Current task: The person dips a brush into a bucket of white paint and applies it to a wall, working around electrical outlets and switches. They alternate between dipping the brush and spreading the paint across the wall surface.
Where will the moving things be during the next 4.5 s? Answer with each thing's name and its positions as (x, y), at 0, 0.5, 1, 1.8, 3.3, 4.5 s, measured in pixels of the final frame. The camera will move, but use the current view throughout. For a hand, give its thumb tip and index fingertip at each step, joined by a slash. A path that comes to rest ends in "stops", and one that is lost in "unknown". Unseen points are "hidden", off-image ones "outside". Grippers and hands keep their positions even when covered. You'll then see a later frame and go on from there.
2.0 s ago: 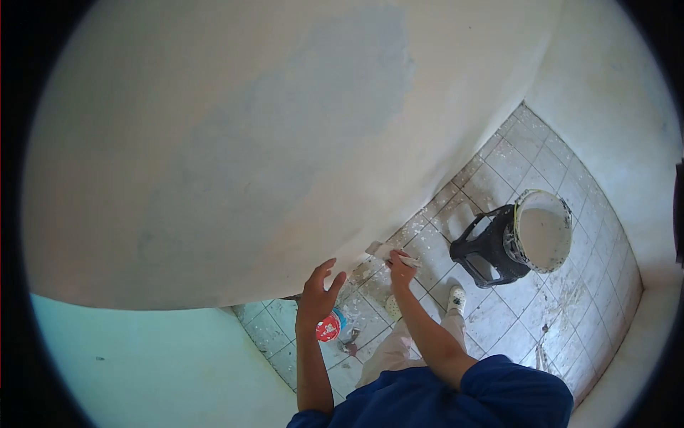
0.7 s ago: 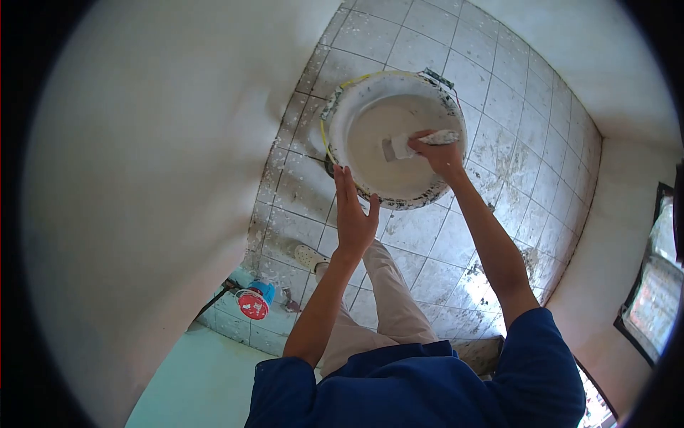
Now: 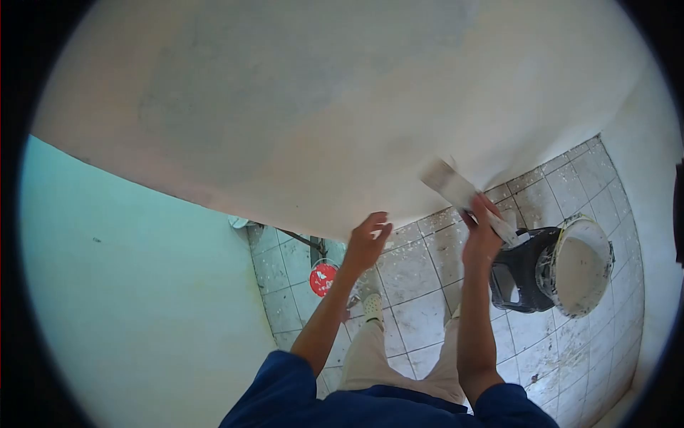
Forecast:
paint-covered wide paintbrush: (468, 199) (390, 208) (380, 207) (335, 190) (289, 222) (572, 343)
left hand: (389, 227)/(385, 216) (306, 253)/(307, 241) (304, 264)/(305, 253) (276, 261)/(276, 249) (249, 269)/(250, 260) (433, 288)/(436, 271)
right hand: (478, 201)/(479, 194) (393, 203)/(397, 202) (382, 200)/(387, 200) (336, 184)/(343, 181) (289, 220)/(296, 217) (569, 329)/(577, 323)

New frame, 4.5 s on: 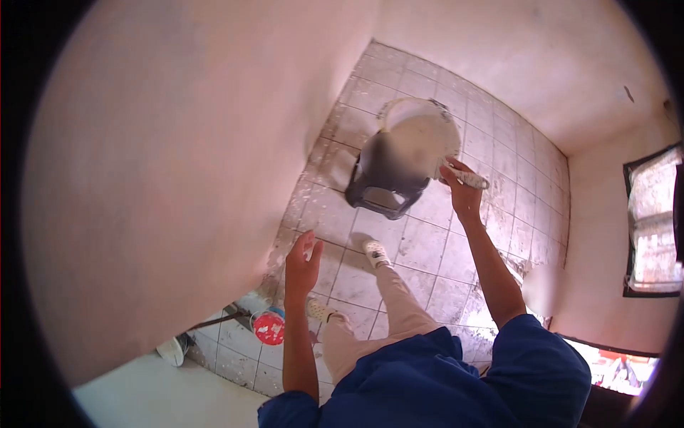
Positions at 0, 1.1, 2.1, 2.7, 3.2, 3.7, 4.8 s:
paint-covered wide paintbrush: (457, 174) (428, 123) (215, 324) (211, 329) (207, 334) (165, 361) (133, 378)
left hand: (321, 245)/(312, 233) (344, 214)/(324, 204) (233, 405)/(225, 398) (239, 406)/(231, 400) (240, 402)/(233, 396) (237, 400)/(229, 393) (227, 409)/(219, 400)
right hand: (443, 169)/(445, 162) (436, 121)/(433, 118) (212, 322)/(213, 316) (206, 327)/(208, 320) (205, 333)/(206, 327) (162, 362)/(162, 353) (131, 381)/(132, 368)

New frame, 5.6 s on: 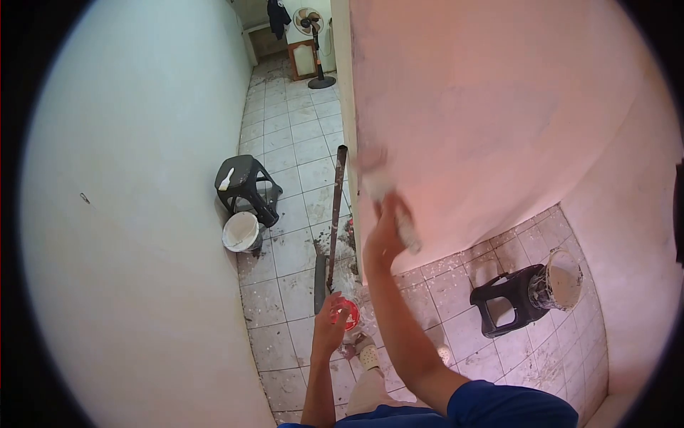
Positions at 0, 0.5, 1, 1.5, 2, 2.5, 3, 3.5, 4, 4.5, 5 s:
paint-covered wide paintbrush: (387, 197) (428, 140) (397, 210) (395, 262) (388, 186) (426, 219) (584, 315) (577, 290) (560, 288) (551, 263) (509, 176)
left hand: (347, 306)/(340, 295) (346, 304)/(338, 290) (351, 306)/(340, 291) (353, 299)/(342, 283) (356, 295)/(345, 279) (365, 307)/(354, 292) (512, 300)/(507, 284) (556, 303)/(557, 286) (554, 305)/(555, 288) (548, 279)/(538, 264) (451, 290)/(427, 277)
right hand: (391, 194)/(395, 194) (440, 142)/(434, 141) (400, 205)/(401, 203) (393, 251)/(395, 252) (393, 183)/(395, 181) (431, 216)/(430, 213) (585, 314)/(584, 312) (575, 288)/(574, 288) (558, 287)/(558, 287) (587, 261)/(584, 259) (512, 177)/(505, 166)

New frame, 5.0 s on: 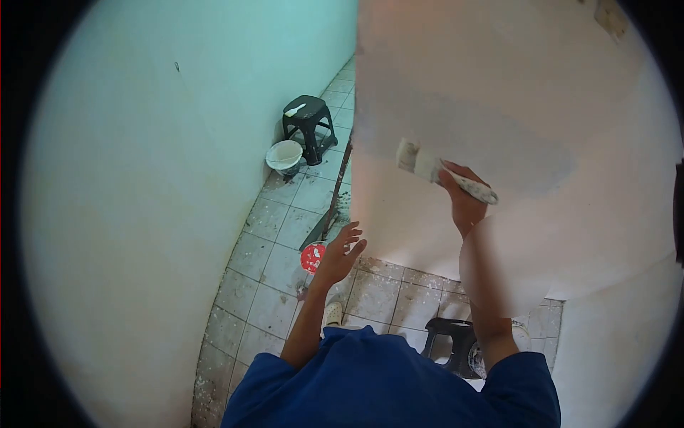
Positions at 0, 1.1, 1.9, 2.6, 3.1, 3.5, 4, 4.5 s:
paint-covered wide paintbrush: (442, 173) (386, 126) (368, 128) (361, 153) (359, 145) (367, 132) (362, 185) (361, 140)
left hand: (365, 243)/(358, 225) (324, 215)/(319, 201) (323, 223)/(318, 209) unknown
right hand: (442, 173)/(445, 165) (384, 128)/(383, 121) (365, 132)/(363, 126) (360, 156)/(356, 151) (358, 149)/(355, 144) (366, 137)/(363, 132) (364, 192)/(360, 185) (363, 144)/(357, 139)

